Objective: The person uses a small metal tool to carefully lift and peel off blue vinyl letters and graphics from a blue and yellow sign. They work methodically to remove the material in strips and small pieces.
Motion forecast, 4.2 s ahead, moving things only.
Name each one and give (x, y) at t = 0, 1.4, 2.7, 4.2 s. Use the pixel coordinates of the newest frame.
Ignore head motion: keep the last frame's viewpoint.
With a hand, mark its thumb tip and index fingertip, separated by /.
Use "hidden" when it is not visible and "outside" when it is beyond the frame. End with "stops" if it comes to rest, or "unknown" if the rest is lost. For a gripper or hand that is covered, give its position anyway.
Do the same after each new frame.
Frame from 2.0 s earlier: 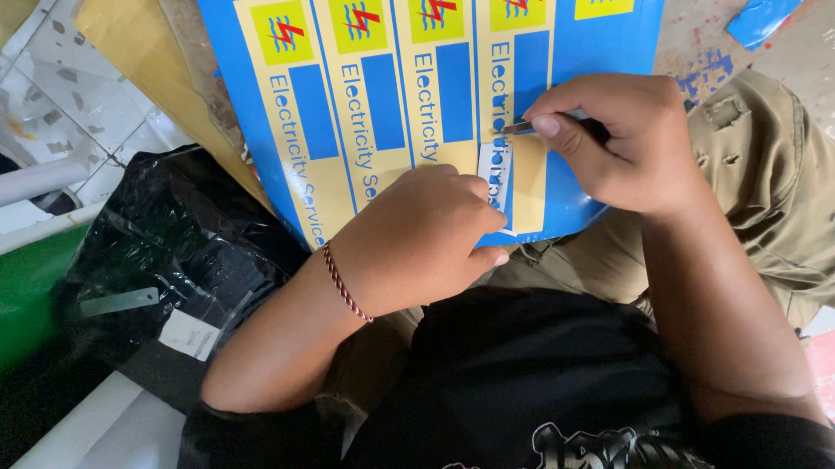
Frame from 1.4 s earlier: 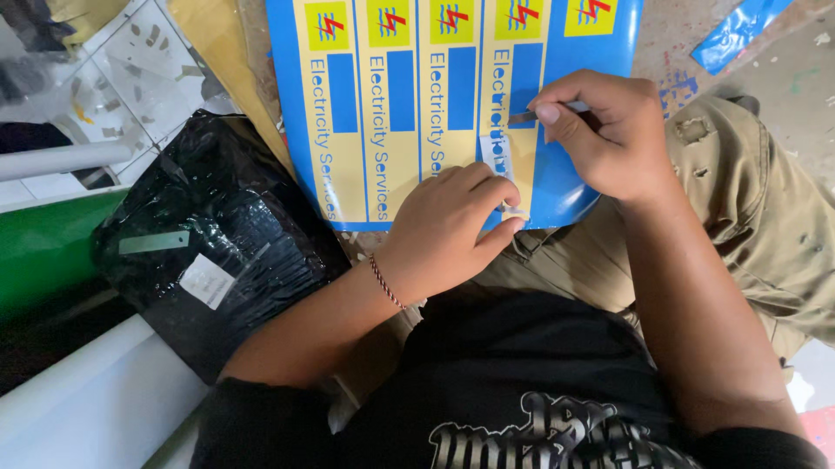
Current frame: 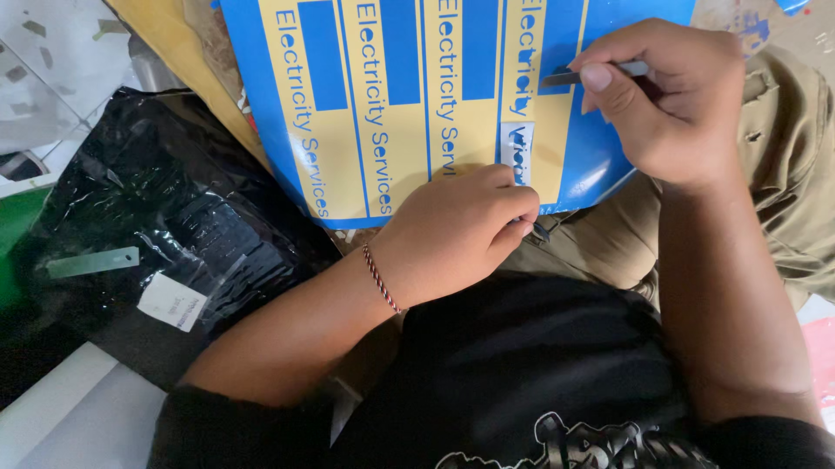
small metal blade: (590, 74) (559, 37) (568, 50) (569, 50)
left hand: (528, 228)/(519, 222) (512, 221)/(503, 214) (517, 235)/(517, 218) (533, 269)/(511, 251)
right hand: (589, 62)/(588, 65) (583, 32)/(564, 33) (587, 44)/(571, 53) (585, 42)/(570, 54)

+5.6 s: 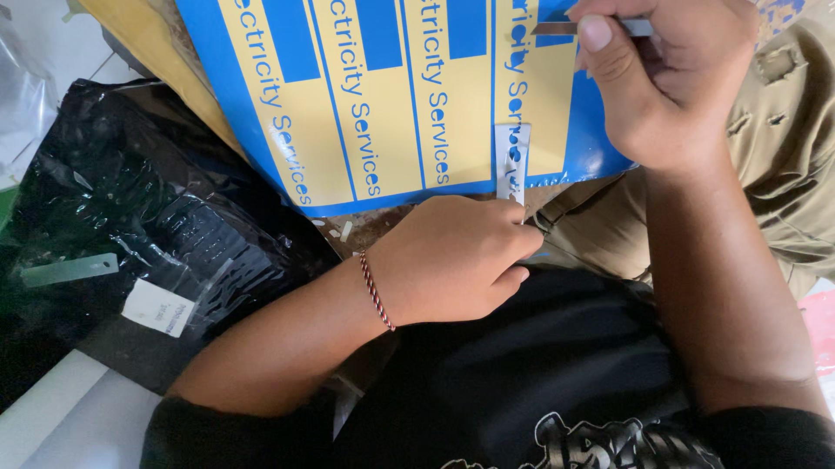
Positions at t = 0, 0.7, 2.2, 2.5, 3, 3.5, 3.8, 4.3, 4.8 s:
small metal blade: (587, 29) (588, 26) (592, 27) (609, 85) (632, 169) (601, 176) (599, 177) (623, 173) (633, 169)
blue vinyl strip with white underside: (511, 169) (510, 178) (516, 180) (511, 123) (525, 139) (557, 156) (560, 158) stops
left hand: (519, 280)/(507, 263) (514, 293)/(499, 277) (546, 285)/(529, 274) (504, 141)/(495, 126) (514, 151)/(517, 131) (550, 194)/(561, 174) (554, 199)/(564, 183) (556, 201)/(571, 184) (555, 206)/(574, 183)
right hand: (603, 23)/(586, 31) (607, 17)/(589, 31) (616, 18)/(598, 33) (694, 24)/(685, 20) (646, 168)/(649, 156) (606, 175)/(606, 173) (604, 173)/(602, 173) (602, 165)/(613, 155) (642, 169)/(641, 152)

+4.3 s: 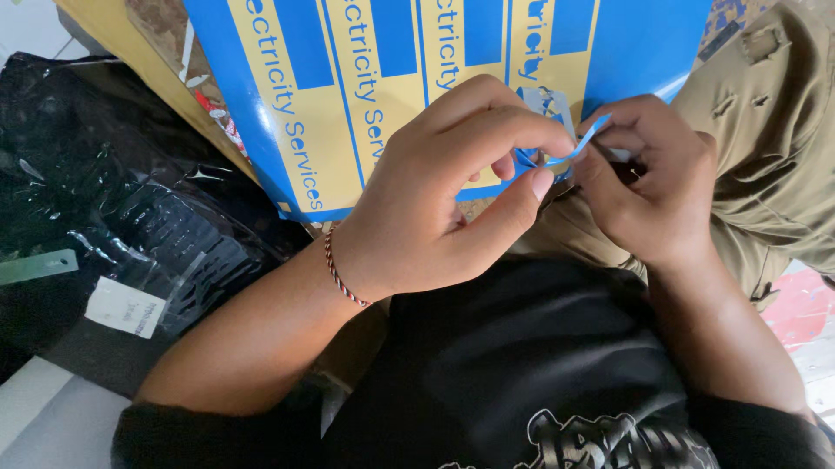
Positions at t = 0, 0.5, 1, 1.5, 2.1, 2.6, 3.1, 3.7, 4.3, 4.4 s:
small metal blade: (607, 152) (616, 149) (699, 77) (608, 35) (603, 43) (603, 43) hidden hidden hidden hidden
blue vinyl strip with white underside: (551, 133) (550, 131) (536, 218) (512, 217) (517, 228) (516, 235) stops
left hand: (542, 176)/(557, 156) (541, 181)/(561, 155) (531, 333)/(537, 318) (500, 340)/(495, 303) (507, 370)/(498, 323) (511, 392)/(493, 348) (514, 391)/(493, 341) (510, 399)/(491, 348) (509, 394)/(489, 345) (508, 391)/(490, 342)
right hand: (586, 145)/(596, 134) (625, 147)/(624, 131) (706, 78)/(711, 75) (608, 36)/(610, 42) (612, 43)/(607, 52) (618, 51)/(614, 55) (603, 34)/(593, 43) (589, 36)/(576, 48) (589, 34)/(578, 48) (591, 37)/(583, 46)

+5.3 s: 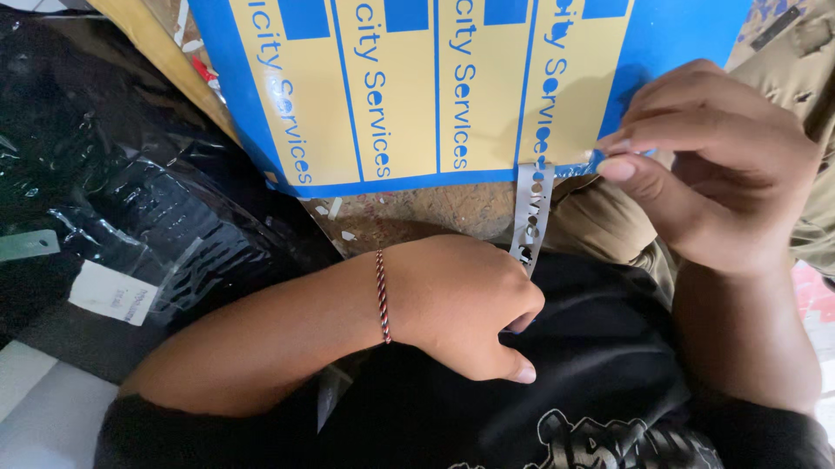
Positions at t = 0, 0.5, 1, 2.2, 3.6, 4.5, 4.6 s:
small metal blade: (605, 154) (552, 139) (551, 130) (549, 137) (554, 148) stops
left hand: (520, 379)/(501, 332) (522, 384)/(509, 337) (521, 383)/(507, 337) (518, 387)/(505, 340) (518, 388)/(506, 342) (514, 390)/(491, 351) (512, 390)/(487, 352)
right hand: (599, 159)/(619, 139) (545, 164)/(559, 137) (539, 150)/(561, 132) (538, 149)/(556, 132) (543, 154)/(560, 147) (538, 146)/(551, 137) (540, 148)/(553, 139)

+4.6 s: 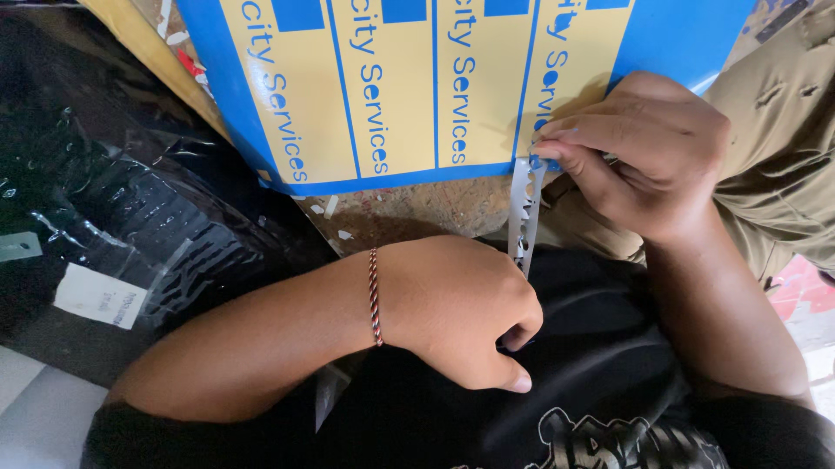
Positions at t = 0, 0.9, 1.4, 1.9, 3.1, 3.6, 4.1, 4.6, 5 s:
small metal blade: (553, 137) (591, 121) (648, 86) (649, 126) (701, 109) (666, 107) (665, 92) (626, 107) (595, 113)
blue vinyl strip with white underside: (524, 224) (570, 257) (562, 234) (553, 390) (535, 276) (545, 277) (557, 305) hidden hidden
left hand: (516, 390)/(490, 351) (555, 419)/(536, 390) (415, 244)/(423, 271) outside/(425, 422) (526, 311)/(512, 299) (516, 302)/(522, 298) (576, 323)/(539, 315) (558, 290)/(558, 288) (521, 60)/(521, 46)
right hand: (543, 141)/(556, 132) (567, 134)/(590, 121) (630, 111)/(646, 103) (629, 145)/(647, 133) (699, 135)/(723, 128) (670, 129)/(688, 114) (682, 110)/(702, 89) (653, 108)/(657, 92) (628, 120)/(620, 100)

